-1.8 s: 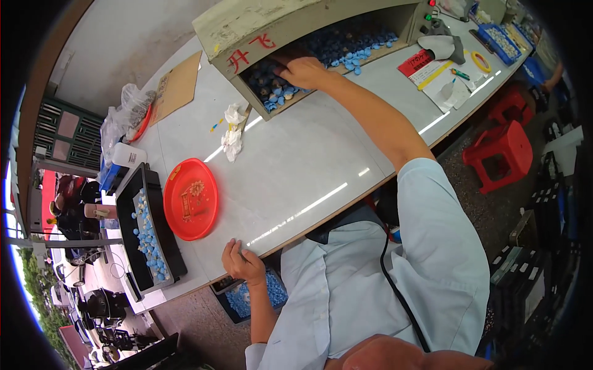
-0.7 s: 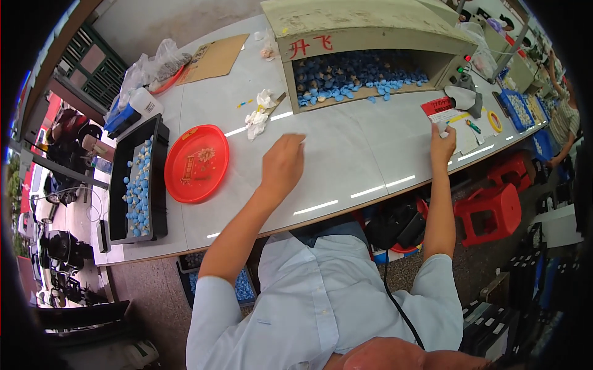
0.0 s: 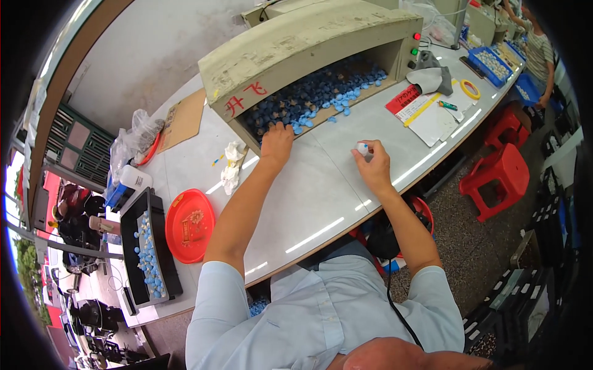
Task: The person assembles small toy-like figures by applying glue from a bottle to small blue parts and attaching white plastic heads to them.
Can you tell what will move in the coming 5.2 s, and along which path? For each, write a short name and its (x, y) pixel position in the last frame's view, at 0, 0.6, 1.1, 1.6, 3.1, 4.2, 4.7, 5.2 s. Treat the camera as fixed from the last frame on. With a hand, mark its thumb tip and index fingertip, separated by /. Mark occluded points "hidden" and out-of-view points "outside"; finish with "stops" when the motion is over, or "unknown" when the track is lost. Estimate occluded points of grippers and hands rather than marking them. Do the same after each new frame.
translucent glue bottle with blue tip: (363, 149) (318, 184) (294, 209) (293, 211) (291, 218) (291, 218) (296, 212) (290, 214)
small blue and cream figure head: hidden (282, 208) (286, 215) (290, 219) (285, 217) (284, 217) stops
left hand: (284, 137)/(285, 133) (278, 206)/(283, 201) (286, 216)/(289, 209) (289, 221)/(292, 213) (285, 217)/(289, 211) (284, 218)/(287, 211) (280, 216)/(283, 207) (280, 217)/(283, 207)
right hand: (354, 151)/(364, 145) (322, 191)/(320, 179) (300, 210)/(297, 199) (301, 214)/(298, 206) (297, 220)/(295, 212) (299, 221)/(296, 211) (303, 217)/(301, 207) (297, 219)/(294, 210)

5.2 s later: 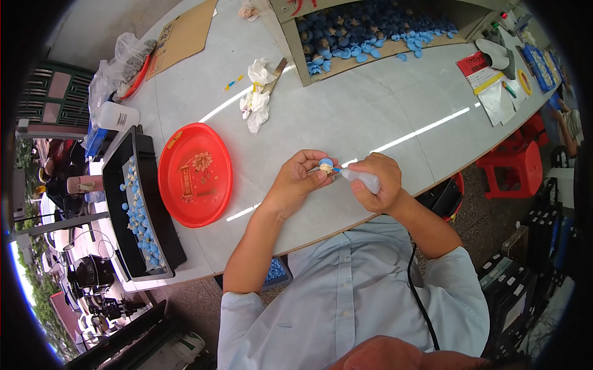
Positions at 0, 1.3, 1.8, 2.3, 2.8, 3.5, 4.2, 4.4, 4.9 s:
translucent glue bottle with blue tip: (362, 179) (459, 113) (448, 114) (373, 175) (368, 182) (456, 111) (461, 117) stops
small blue and cream figure head: (326, 166) (330, 164) (332, 168) (333, 171) (334, 173) (324, 171) (323, 161) (324, 160) (315, 147)
left hand: (328, 171)/(328, 154) (330, 168)/(332, 155) (331, 168)/(337, 159) (330, 169)/(337, 164) (333, 171)/(338, 166) (327, 174)/(323, 163) (326, 164)/(323, 154) (326, 163)/(323, 152) (314, 148)/(313, 140)
right hand: (355, 179)/(356, 167) (454, 111)/(459, 103) (442, 119)/(446, 100) (366, 175)/(361, 160) (360, 180)/(357, 169) (449, 113)/(456, 106) (364, 61)/(373, 53) (360, 61)/(366, 52) (328, 151)/(327, 135)

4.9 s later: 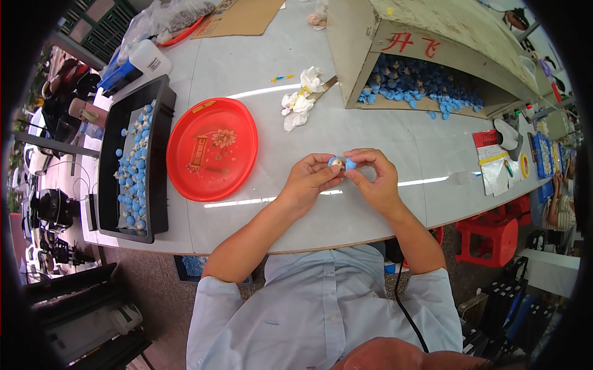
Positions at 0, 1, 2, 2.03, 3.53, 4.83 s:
small blue and cream figure head: (335, 164) (341, 166) (346, 167) (345, 167) (334, 172) (336, 176)
left hand: (336, 164)/(335, 157) (333, 162)/(341, 161) (339, 165)/(343, 161) (339, 165)/(343, 161) (330, 160)/(331, 171) (333, 166)/(334, 171)
right hand: (349, 171)/(353, 156) (345, 173)/(349, 159) (351, 171)/(352, 161) (351, 170)/(352, 161) (335, 153)/(341, 171) (337, 158)/(347, 170)

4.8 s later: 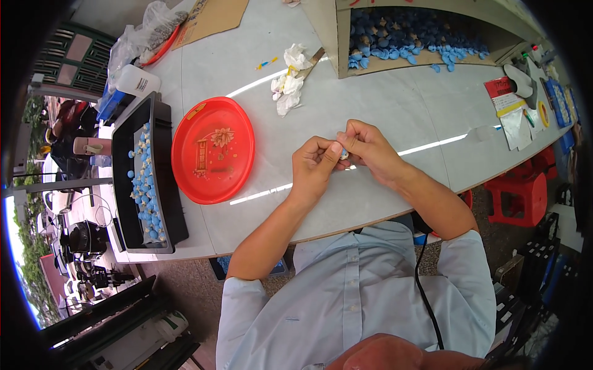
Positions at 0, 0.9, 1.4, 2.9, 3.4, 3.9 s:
small blue and cream figure head: (343, 153) (339, 148) (333, 138) (327, 137) stops
left hand: (338, 142)/(341, 147) (338, 135)/(337, 135) (325, 131)/(325, 124) (331, 138)/(329, 128) (327, 139)/(327, 124) (323, 140)/(328, 130)
right hand: (340, 133)/(354, 144) (341, 125)/(347, 134) (340, 131)/(333, 126) (340, 136)/(336, 128) (341, 134)/(334, 121) (339, 138)/(335, 125)

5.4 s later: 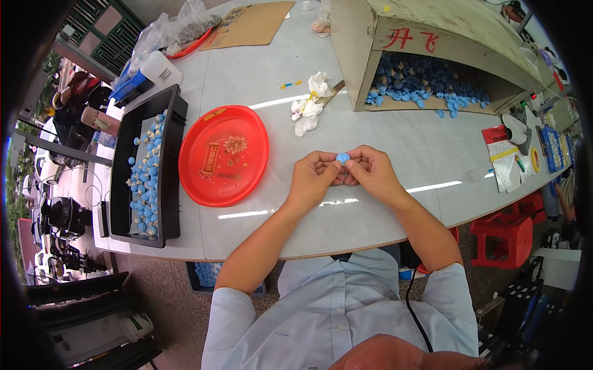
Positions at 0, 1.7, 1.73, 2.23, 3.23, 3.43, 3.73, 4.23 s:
translucent glue bottle with blue tip: (475, 175) (475, 175) (475, 175) (475, 176) (392, 203) (390, 202) (386, 203) (383, 208)
small blue and cream figure head: (343, 159) (214, 160) stops
small blue plastic cap piece: (343, 157) (215, 159) stops
small blue and cream figure head: hidden (353, 158) (350, 162) (341, 169) (357, 191) stops
left hand: (340, 162)/(340, 158) (354, 159)/(348, 149) (359, 162)/(354, 152) (353, 170)/(353, 167) (359, 195)/(361, 186) (358, 196)/(362, 187) (359, 194)/(362, 187) (359, 189)/(358, 185)
right hand: (348, 162)/(344, 160) (361, 166)/(367, 136) (360, 171)/(365, 141) (473, 175)/(489, 174) (386, 200)/(389, 188) (383, 201)/(386, 189) (378, 201)/(383, 190) (376, 203)/(383, 193)

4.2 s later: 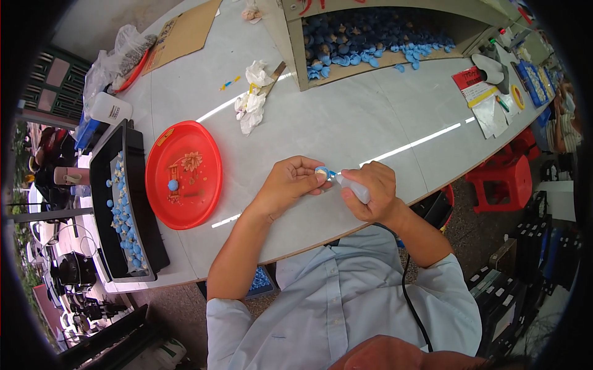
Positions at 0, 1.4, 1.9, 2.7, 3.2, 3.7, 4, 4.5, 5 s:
translucent glue bottle with blue tip: (355, 189) (360, 189) (360, 186) (360, 185) (359, 186) (374, 179) (374, 178) (360, 185) (370, 182)
right hand: (345, 185)/(349, 173) (346, 187)/(351, 175) (346, 185)/(350, 173) (345, 184)/(349, 172) (348, 184)/(349, 171) (363, 182)/(364, 166) (367, 180)/(366, 162) (350, 187)/(351, 175) (359, 185)/(361, 171)

